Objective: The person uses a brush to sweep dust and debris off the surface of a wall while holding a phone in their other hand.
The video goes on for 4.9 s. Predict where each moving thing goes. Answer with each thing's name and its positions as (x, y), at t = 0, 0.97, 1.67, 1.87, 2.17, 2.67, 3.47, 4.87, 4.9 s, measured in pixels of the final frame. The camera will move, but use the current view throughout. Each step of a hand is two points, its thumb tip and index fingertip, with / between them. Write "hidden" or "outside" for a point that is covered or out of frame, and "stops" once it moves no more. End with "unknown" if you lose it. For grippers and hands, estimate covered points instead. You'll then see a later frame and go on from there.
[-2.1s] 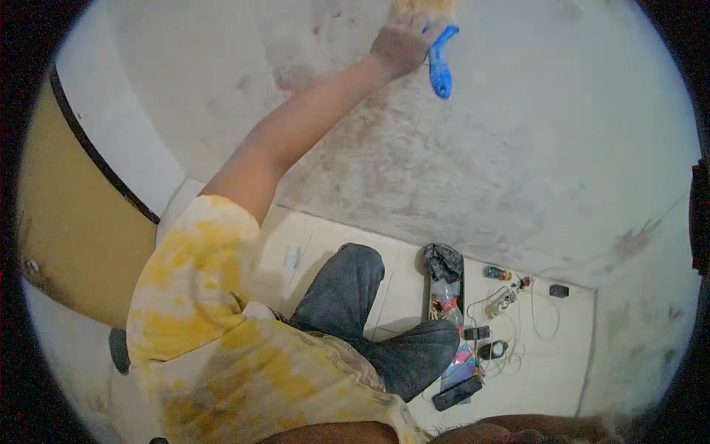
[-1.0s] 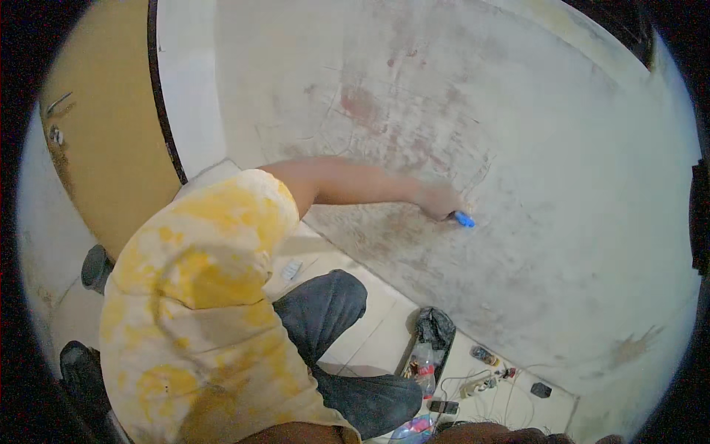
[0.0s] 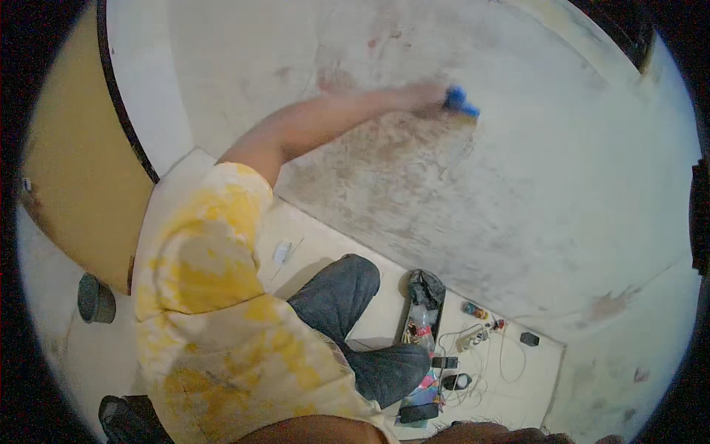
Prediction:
blue-handled paintbrush: (460, 104) (431, 32) (446, 33) (459, 75) (451, 130) (452, 102) (459, 41) (458, 47) (458, 47)
black smartphone: hidden (576, 354) (624, 362) (628, 360) (634, 357) (632, 358) (633, 356) (625, 356) (626, 356)
left hand: (449, 105)/(445, 102) (452, 51)/(464, 51) (444, 32)/(458, 21) (454, 66)/(469, 58) (449, 114)/(466, 110) (446, 90)/(464, 85) (455, 28)/(468, 18) (453, 33)/(468, 24) (452, 34)/(467, 24)
right hand: outside (578, 395)/(587, 360) (625, 374)/(628, 345) (629, 373)/(634, 342) (637, 374)/(640, 340) (635, 376)/(640, 337) (632, 374)/(639, 337) (633, 363)/(633, 342) (635, 365)/(635, 341)

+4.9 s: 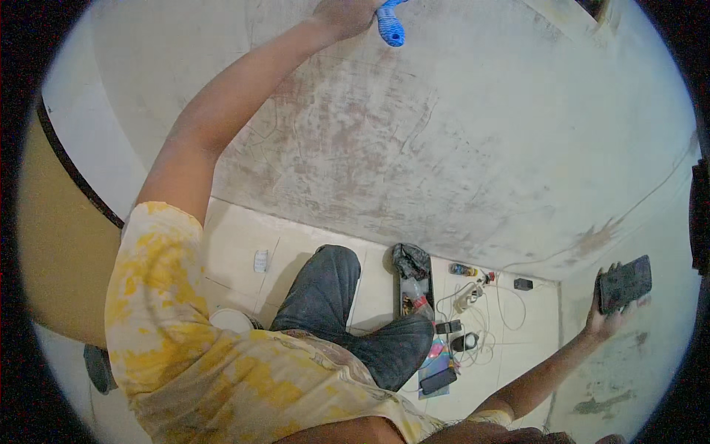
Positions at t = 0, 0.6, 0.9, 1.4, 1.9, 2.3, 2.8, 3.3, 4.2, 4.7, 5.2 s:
blue-handled paintbrush: (386, 13) (385, 61) (383, 14) (381, 28) (396, 8) (392, 52) (399, 8) (396, 15) (394, 7) (390, 29) (386, 4)
black smartphone: (625, 284) (633, 277) (628, 270) (629, 260) (640, 271) (640, 268) (640, 267) (640, 269) (637, 265) stops
left hand: (378, 1)/outside (378, 48)/(395, 37) (367, 17)/(384, 8) (363, 26)/(374, 11) outside (383, 39)/(403, 29) outside (381, 12)/(390, 3) outside (375, 21)/(391, 5) outside
right hand: (637, 292)/(630, 269) (627, 288)/(630, 264) (629, 295)/(625, 263) (602, 279)/(623, 256) (618, 289)/(631, 266) (623, 292)/(634, 264) (616, 287)/(638, 266) (622, 289)/(632, 264) (629, 283)/(629, 261) (632, 283)/(627, 259) (628, 281)/(623, 256)

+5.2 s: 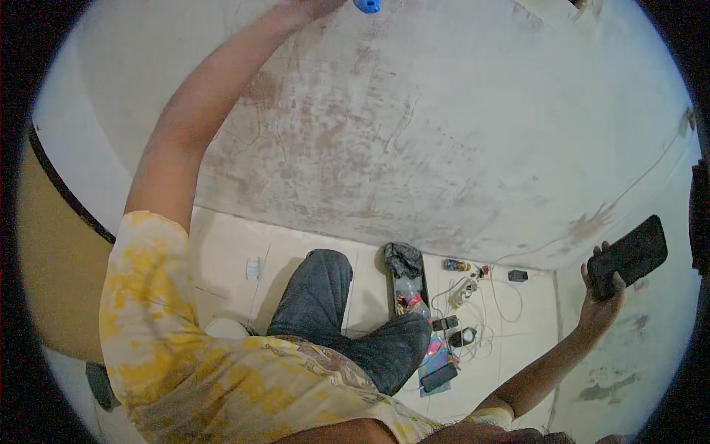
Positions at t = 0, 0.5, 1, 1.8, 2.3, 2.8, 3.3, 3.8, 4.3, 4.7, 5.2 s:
blue-handled paintbrush: (367, 4) (367, 27) (367, 73) (370, 77) (376, 16) (367, 37) (364, 32) (369, 49) (390, 23) (374, 63) (377, 29)
black smartphone: (628, 256) (628, 258) (629, 257) (630, 260) (620, 267) (590, 287) (596, 291) (584, 285) (586, 287) (588, 297) (585, 294)
left hand: outside (354, 19)/(373, 1) (359, 59)/(378, 50) (361, 67)/(382, 57) (365, 1)/outside (364, 26)/(372, 16) (365, 20)/(379, 3) (351, 41)/(370, 25) outside (371, 52)/(387, 43) (373, 17)/(389, 4)
right hand: (623, 270)/(618, 245) (636, 272)/(624, 246) (621, 268)/(619, 245) (623, 273)/(618, 249) (630, 282)/(615, 256) (607, 302)/(599, 281) (606, 304)/(604, 289) (599, 292)/(593, 277) (603, 288)/(598, 274) (610, 293)/(603, 281) (600, 301)/(593, 286)

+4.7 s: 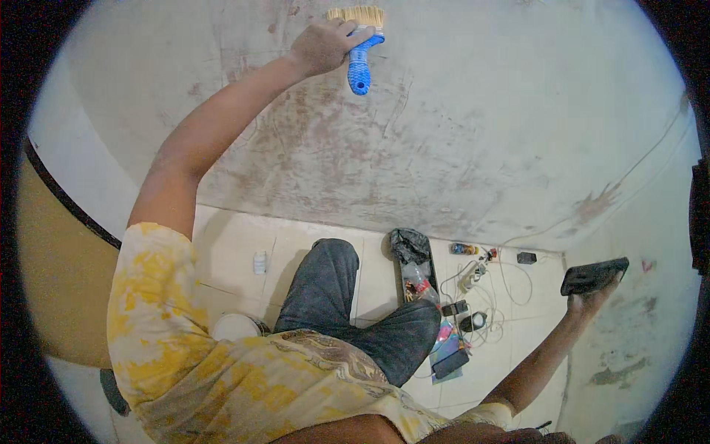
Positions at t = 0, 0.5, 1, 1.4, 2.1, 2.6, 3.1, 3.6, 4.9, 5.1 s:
blue-handled paintbrush: (358, 49) (357, 14) (353, 18) (343, 39) (312, 4) (389, 123) (419, 70) (411, 156) (360, 130) (318, 99)
black smartphone: (595, 276) (592, 274) (615, 267) (620, 266) (629, 264) (600, 260) (571, 222) (584, 215) (543, 193) (541, 192)
left hand: (354, 38)/(369, 27) (351, 2)/outside (326, 15)/(341, 1) (331, 32)/(346, 19) (298, 16)/(305, 12) (375, 123)/(388, 115) (405, 62)/(418, 53) (397, 155)/(401, 153) (360, 124)/(363, 107) (327, 96)/(322, 81)
right hand: (617, 272)/(610, 260) (608, 281)/(600, 266) (628, 284)/(623, 243) unknown

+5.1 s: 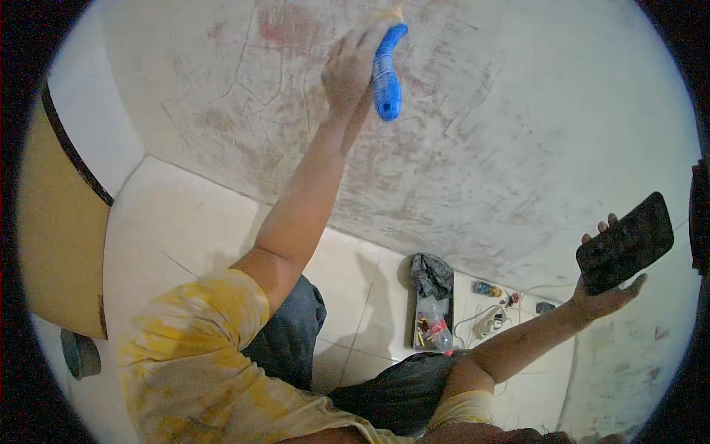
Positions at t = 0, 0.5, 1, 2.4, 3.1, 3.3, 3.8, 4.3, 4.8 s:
blue-handled paintbrush: (385, 57) (437, 118) (411, 76) (322, 39) (358, 46) (334, 47) (426, 86) (359, 46) (396, 58)
black smartphone: (626, 243) (627, 243) (629, 249) (639, 259) (635, 257) stops
left hand: (398, 57)/(397, 34) (432, 127)/(445, 110) (400, 62)/(405, 44) (339, 32)/(326, 30) (371, 62)/(366, 37) (341, 40)/(329, 37) (422, 87)/(418, 77) (372, 50)/(364, 35) (410, 72)/(407, 61)
right hand: (641, 269)/(628, 221) (643, 264)/(632, 224) (641, 275)/(632, 230) (651, 281)/(642, 237) (643, 269)/(640, 235) (647, 273)/(642, 238) (649, 279)/(642, 238) (650, 281)/(643, 241) (641, 269)/(641, 235)

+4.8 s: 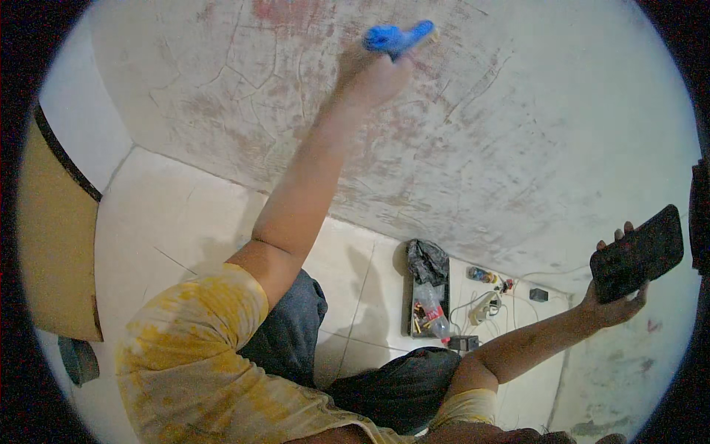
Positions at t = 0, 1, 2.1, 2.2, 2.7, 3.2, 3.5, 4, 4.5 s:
blue-handled paintbrush: (399, 39) (407, 42) (385, 33) (383, 33) (380, 32) (377, 29) (412, 53) (403, 39) (454, 133)
black smartphone: (637, 254) (637, 255) (634, 252) (634, 252) (635, 251) (623, 236) (640, 251) (637, 245) (636, 242)
left hand: (415, 54)/(411, 42) (418, 28)/(414, 16) (400, 23)/(390, 4) (398, 24)/(390, 2) (395, 29)/outside (388, 31)/outside (401, 50)/(406, 23) (400, 61)/(411, 46) (432, 131)/(442, 128)
right hand: (642, 270)/(642, 235) (635, 264)/(635, 236) (632, 263)/(635, 232) (631, 263)/(635, 231) (638, 270)/(636, 233) (624, 246)/(625, 221) (620, 256)/(639, 241) (627, 260)/(631, 236) (633, 260)/(635, 238)

